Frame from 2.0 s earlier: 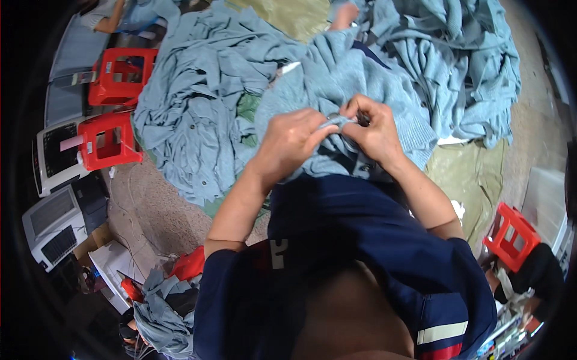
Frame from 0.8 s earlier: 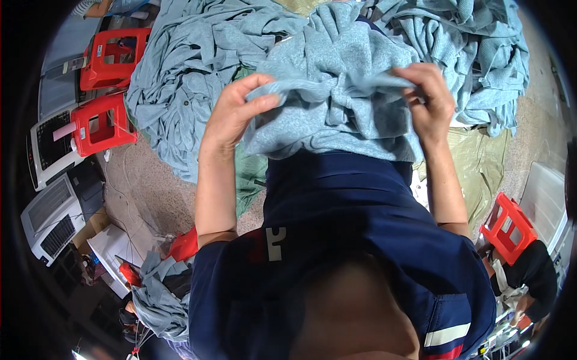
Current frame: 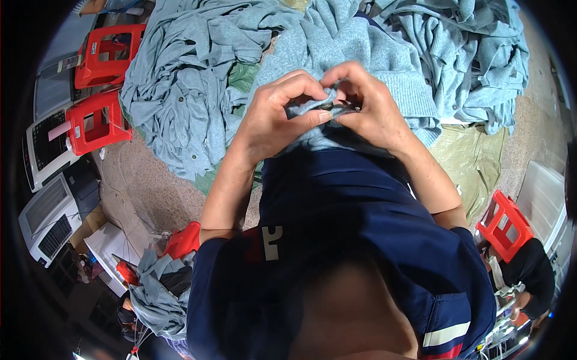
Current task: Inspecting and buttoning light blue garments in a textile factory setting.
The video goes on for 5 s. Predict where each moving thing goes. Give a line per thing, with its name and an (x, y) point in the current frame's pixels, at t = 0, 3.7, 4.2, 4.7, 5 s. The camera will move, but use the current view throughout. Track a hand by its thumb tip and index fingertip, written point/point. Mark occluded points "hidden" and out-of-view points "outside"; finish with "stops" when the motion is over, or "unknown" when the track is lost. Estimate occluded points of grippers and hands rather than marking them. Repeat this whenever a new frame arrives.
right hand: (332, 109)/(332, 93) (251, 78)/(261, 42) (263, 41)/(248, 29) (430, 115)/(422, 114) (427, 128)/(426, 126)

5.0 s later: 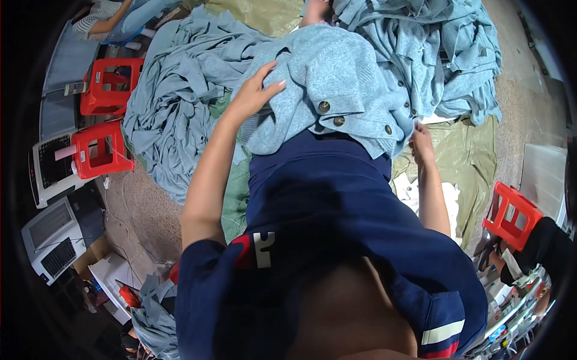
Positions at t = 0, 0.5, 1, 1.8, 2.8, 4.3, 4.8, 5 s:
light blue knit cardigan: (329, 85) (310, 80) (317, 77) (321, 88) (306, 74) (363, 81) (312, 77) (325, 78)
small black thread snips: hidden hidden hidden hidden (345, 101) (541, 148) hidden hidden
left hand: (284, 85)/(275, 65) (328, 114)/(322, 74) (247, 79)/(244, 55) (213, 94)/(212, 85) (335, 83)/(330, 49) (204, 29)/(202, 21) (140, 81)/(136, 67) unknown
right hand: (406, 127)/(405, 125) (356, 109)/(349, 80) (374, 101)/(368, 85) (389, 117)/(397, 105) (343, 96)/(337, 72) (537, 144)/(528, 120) unknown

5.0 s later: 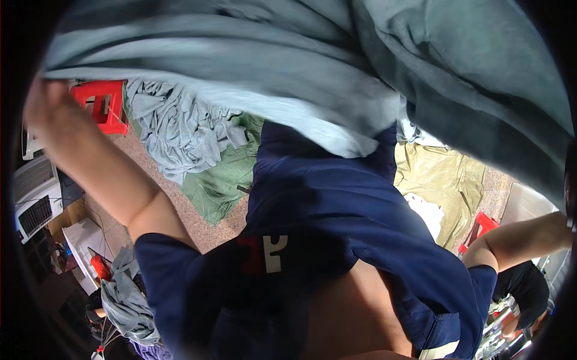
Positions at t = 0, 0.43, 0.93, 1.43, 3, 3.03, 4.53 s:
light blue knit cardigan: (368, 87) (381, 95) (343, 79) (332, 76) (344, 71) (344, 71) (331, 81)

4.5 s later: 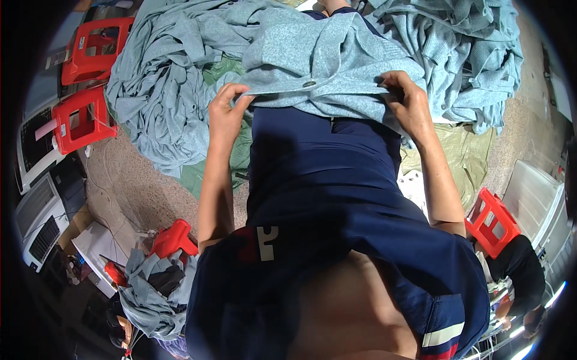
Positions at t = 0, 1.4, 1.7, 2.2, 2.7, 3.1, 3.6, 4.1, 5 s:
light blue knit cardigan: (325, 65) (331, 65) (331, 63) (334, 63) (335, 64) (327, 69) (330, 69) (338, 65) (335, 64)
small black thread snips: hidden (329, 113) (340, 106) (346, 105) (343, 122) (375, 95) (390, 87) (346, 147) (346, 135)
left hand: (250, 95)/(246, 91) (310, 115)/(309, 95) (316, 113)/(308, 94) (320, 106)/(304, 106) (304, 102)/(299, 94) (248, 100)/(246, 94) (233, 117)/(256, 94) (305, 93)/(307, 90) (313, 92)/(316, 90)
right hand: (386, 98)/(384, 82) (312, 110)/(315, 89) (319, 106)/(327, 99) (330, 98)/(335, 95) (328, 105)/(332, 102) (368, 95)/(366, 82) (380, 87)/(379, 77) (333, 120)/(328, 109) (332, 110)/(330, 101)

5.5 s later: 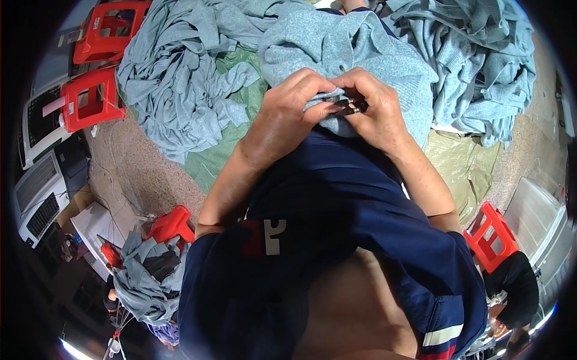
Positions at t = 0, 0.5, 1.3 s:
light blue knit cardigan: (347, 58) (347, 62) (346, 75)
small black thread snips: (352, 106) (366, 98) (404, 107)
left hand: (332, 107)/(328, 89) (333, 107)/(318, 102) (259, 112)/(253, 108)
right hand: (337, 103)/(338, 90) (346, 101)/(356, 96) (402, 114)/(395, 100)

